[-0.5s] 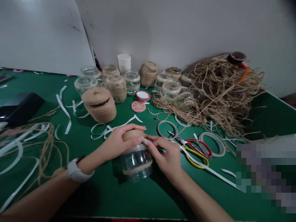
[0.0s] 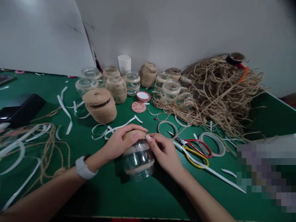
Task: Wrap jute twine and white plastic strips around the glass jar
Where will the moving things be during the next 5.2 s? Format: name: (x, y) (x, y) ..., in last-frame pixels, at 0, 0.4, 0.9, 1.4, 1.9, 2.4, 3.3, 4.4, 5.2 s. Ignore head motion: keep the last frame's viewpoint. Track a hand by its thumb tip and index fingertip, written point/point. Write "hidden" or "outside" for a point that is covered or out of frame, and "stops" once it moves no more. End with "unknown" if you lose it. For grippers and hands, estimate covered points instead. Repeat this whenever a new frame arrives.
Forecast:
glass jar partly wrapped in twine: (138, 155) (140, 156) (143, 152) (143, 149) (143, 142) (139, 141) (137, 143) (136, 140) (137, 140)
strand of jute twine: (151, 136) (152, 135) (156, 134) (157, 133) (159, 131) (157, 132) (157, 133) (156, 136) (156, 133)
left hand: (142, 133)/(146, 132) (144, 145)/(151, 131) (143, 150)/(146, 117) (142, 151)/(148, 124) (141, 126)/(139, 118) (143, 133)/(136, 114) (135, 125)/(141, 127) (134, 124)/(139, 131) (140, 126)/(139, 122)
right hand: (147, 137)/(151, 151) (148, 136)/(155, 151) (154, 137)/(157, 148) (154, 135)/(155, 144) (157, 134)/(157, 142) (155, 136)/(154, 142) (155, 135)/(152, 143) (153, 140)/(152, 148) (156, 136)/(154, 142)

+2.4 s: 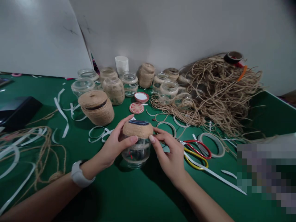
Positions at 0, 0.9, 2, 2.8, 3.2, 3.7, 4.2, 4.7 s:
glass jar partly wrapped in twine: (136, 144) (135, 146) (134, 143) (134, 143) (134, 144) (135, 143) (135, 144) (143, 152)
left hand: (140, 136)/(134, 116) (132, 128)/(139, 129) (131, 127)/(137, 133) (137, 129)/(137, 124) (139, 127)/(138, 126) (138, 131)/(138, 126) (140, 139)/(140, 121) (140, 151)/(141, 119)
right hand: (152, 138)/(151, 145) (153, 138)/(150, 145) (151, 143)/(149, 150) (153, 139)/(152, 145) (153, 137)/(153, 144) (148, 137)/(149, 149) (150, 139)/(149, 149) (157, 133)/(159, 146)

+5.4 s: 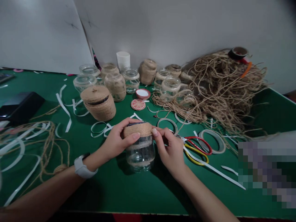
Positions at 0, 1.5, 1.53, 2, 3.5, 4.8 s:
left hand: (142, 132)/(142, 124) (141, 129)/(144, 119) (142, 131)/(145, 119) (140, 133)/(142, 122) stops

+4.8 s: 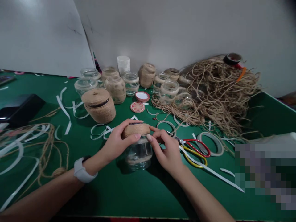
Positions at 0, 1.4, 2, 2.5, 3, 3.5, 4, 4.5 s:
glass jar partly wrapped in twine: (138, 146) (135, 147) (136, 148) (137, 147) (137, 147) (140, 142) (138, 131) (138, 131)
left hand: (142, 135)/(142, 125) (139, 134)/(137, 126) (141, 135)/(139, 125) (143, 137)/(144, 123) (140, 136)/(141, 124) (143, 132)/(137, 118) (143, 152)/(128, 118) (143, 150)/(130, 118)
right hand: (150, 137)/(152, 144) (147, 137)/(151, 146) (148, 137)/(152, 148) (148, 136)/(156, 150) (149, 135)/(154, 148) (153, 137)/(153, 148) (152, 140)/(152, 146) (152, 140)/(151, 146)

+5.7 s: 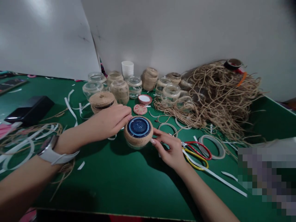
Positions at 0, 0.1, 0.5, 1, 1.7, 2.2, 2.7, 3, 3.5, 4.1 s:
glass jar partly wrapped in twine: (138, 133) (138, 132) (138, 133) (137, 133) (137, 133) (143, 135) (147, 139) (143, 144) (142, 146) (139, 147)
strand of jute twine: (154, 138) (154, 137) (154, 138) (154, 138) (154, 138) (159, 128) (162, 127) (159, 130) (156, 132) (154, 135)
left hand: (134, 117)/(126, 125) (134, 118)/(124, 124) (132, 114)/(125, 124) (126, 108)/(123, 118) (144, 151)/(129, 115) (149, 135)/(139, 114) (143, 129)/(141, 120) (142, 129)/(140, 123) (141, 131)/(142, 125) (141, 134)/(141, 127)
right hand: (152, 139)/(152, 147) (152, 140)/(152, 148) (152, 140)/(152, 148) (152, 140)/(152, 148) (152, 140)/(151, 147) (160, 131)/(155, 136) (162, 130)/(160, 140) (158, 133)/(158, 144) (154, 133)/(156, 146) (151, 138)/(156, 151)

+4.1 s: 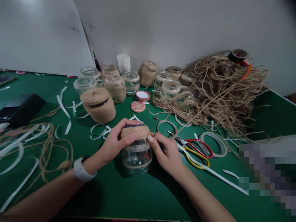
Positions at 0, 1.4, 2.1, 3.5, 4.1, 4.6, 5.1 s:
left hand: (138, 135)/(139, 126) (137, 134)/(140, 122) (139, 137)/(139, 126) (142, 143)/(139, 120) (141, 140)/(137, 116) (137, 138)/(139, 119) (141, 143)/(140, 124)
right hand: (149, 138)/(155, 152) (150, 135)/(154, 147) (148, 137)/(152, 146) (150, 140)/(153, 149) (152, 137)/(152, 145) (149, 138)/(154, 147) (148, 139)/(154, 150)

